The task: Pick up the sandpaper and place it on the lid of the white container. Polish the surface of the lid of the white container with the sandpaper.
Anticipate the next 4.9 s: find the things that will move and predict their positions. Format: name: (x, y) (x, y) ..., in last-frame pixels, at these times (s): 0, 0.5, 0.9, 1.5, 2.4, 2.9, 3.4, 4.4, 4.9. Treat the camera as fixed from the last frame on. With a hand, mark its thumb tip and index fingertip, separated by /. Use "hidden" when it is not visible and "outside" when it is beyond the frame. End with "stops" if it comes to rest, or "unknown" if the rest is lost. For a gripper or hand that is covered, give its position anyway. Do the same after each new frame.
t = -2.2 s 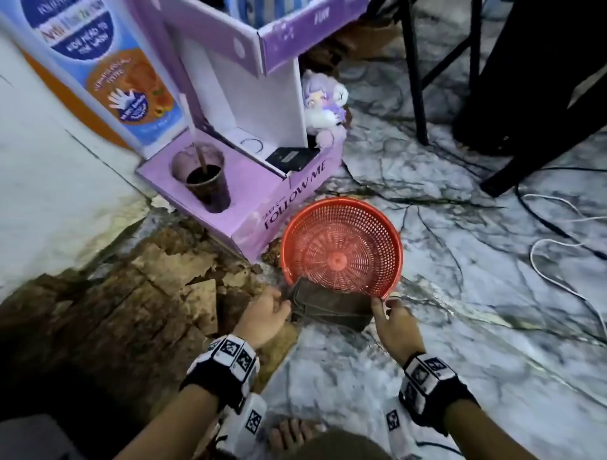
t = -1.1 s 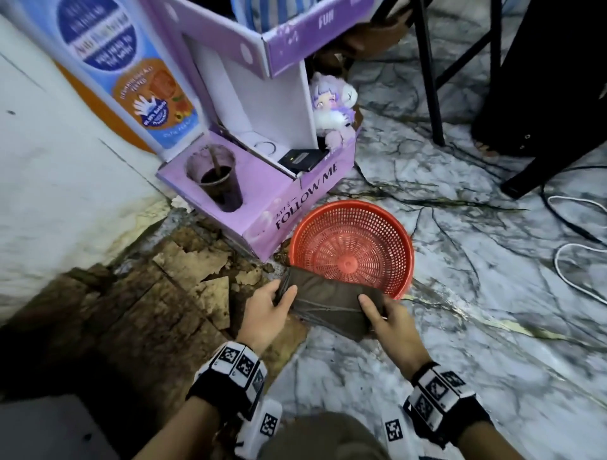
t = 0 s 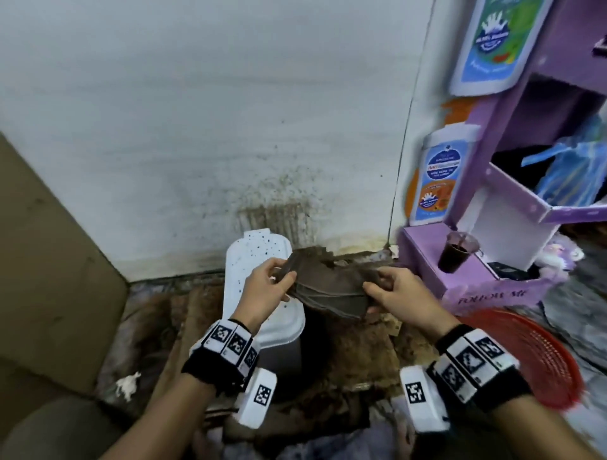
folded dark brown sandpaper: (332, 286) (287, 308) (286, 300) (273, 283) (274, 281) (276, 302) (277, 280) (276, 286) (277, 287)
left hand: (292, 272)/(293, 271) (273, 273)/(273, 268) (276, 266)/(275, 259) (252, 330)/(224, 301) (262, 342)/(226, 288) (263, 344)/(229, 289) stops
right hand: (362, 284)/(359, 281) (308, 328)/(310, 328) (297, 320)/(310, 314) (268, 286)/(273, 261) (269, 281)/(277, 258) (272, 309)/(280, 280) (271, 282)/(278, 257) (271, 290)/(271, 265) (272, 289)/(274, 265)

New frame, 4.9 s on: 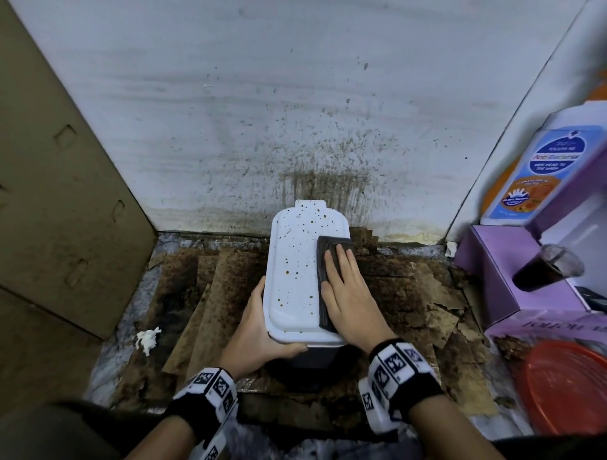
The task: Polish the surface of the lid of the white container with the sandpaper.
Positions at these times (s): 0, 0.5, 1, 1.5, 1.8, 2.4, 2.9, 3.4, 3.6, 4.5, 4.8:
folded dark brown sandpaper: (331, 280) (332, 287) (333, 279) (333, 290) (332, 265) (331, 234) (333, 275) (326, 224) (329, 229) (331, 238) (332, 240)
right hand: (326, 281)/(330, 251) (328, 290)/(331, 259) (326, 278)/(331, 249) (328, 296)/(332, 263) (325, 268)/(330, 239) (323, 238)/(328, 214) (326, 277)/(330, 245) (319, 220)/(321, 196) (323, 229)/(326, 206) (320, 242)/(325, 216) (323, 244)/(329, 218)

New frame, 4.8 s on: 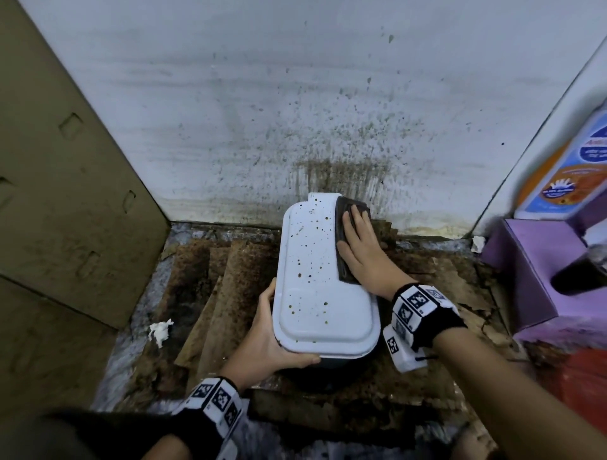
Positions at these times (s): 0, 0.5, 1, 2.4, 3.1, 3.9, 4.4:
folded dark brown sandpaper: (349, 238) (351, 308) (349, 241) (349, 261) (347, 256) (348, 268) (350, 283)
right hand: (338, 242)/(346, 213) (342, 319)/(352, 280) (338, 241)/(343, 213) (340, 262)/(343, 232) (338, 256)/(341, 226) (342, 268)/(341, 239) (343, 281)/(345, 249)

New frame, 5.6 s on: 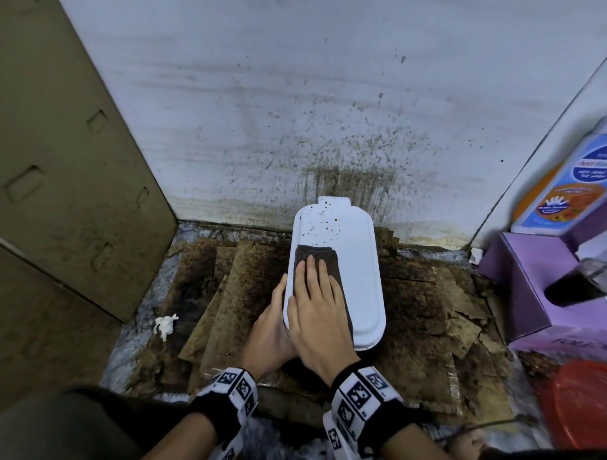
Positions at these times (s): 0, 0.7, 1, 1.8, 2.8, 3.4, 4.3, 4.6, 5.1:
folded dark brown sandpaper: (319, 294) (327, 301) (318, 287) (309, 282) (314, 303) (303, 274) (298, 302) (301, 302) (312, 297)
left hand: (316, 323)/(289, 270) (329, 298)/(306, 258) (352, 300)/(335, 272) (318, 276)/(300, 246) (331, 305)/(289, 283) (308, 269)/(297, 241) (308, 335)/(299, 266) (314, 334)/(303, 264) (334, 335)/(307, 265)
right hand: (295, 297)/(303, 266) (360, 284)/(358, 259) stops

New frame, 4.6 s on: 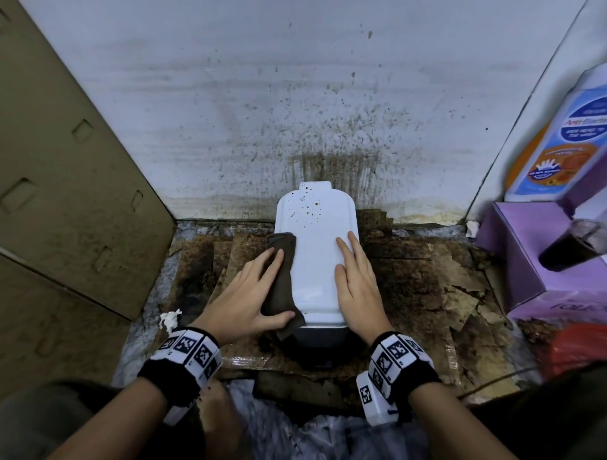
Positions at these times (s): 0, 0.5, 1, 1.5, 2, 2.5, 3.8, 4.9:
folded dark brown sandpaper: (281, 284) (292, 279) (277, 284) (278, 284) (286, 284) (293, 271) (296, 243) (303, 242)
left hand: (295, 313)/(281, 248) (314, 313)/(286, 249) (287, 312)/(280, 252) (290, 312)/(280, 250) (308, 311)/(283, 249) (313, 276)/(300, 240) (315, 245)/(306, 213) (320, 247)/(318, 216)

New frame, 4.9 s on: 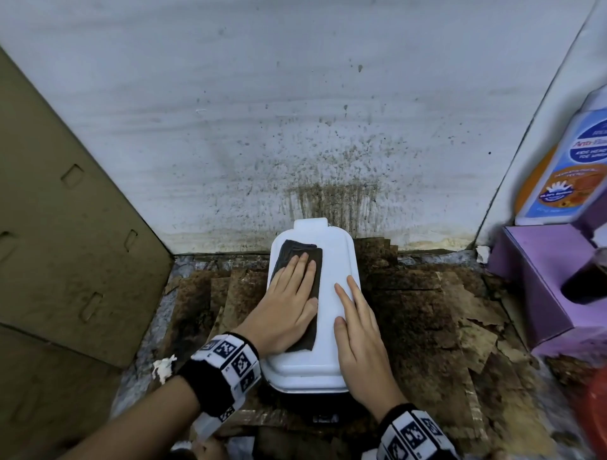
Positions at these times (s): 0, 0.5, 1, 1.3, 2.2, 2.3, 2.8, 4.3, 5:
folded dark brown sandpaper: (298, 292) (305, 244) (288, 271) (283, 307) (284, 303) (286, 289) (283, 312) (287, 301) (286, 320)
left hand: (317, 299)/(314, 260) (313, 239)/(308, 215) (303, 274)/(286, 243) (300, 310)/(284, 272) (298, 301)/(292, 268) (297, 287)/(292, 257) (299, 315)/(286, 275) (305, 305)/(289, 267) (297, 323)/(289, 285)

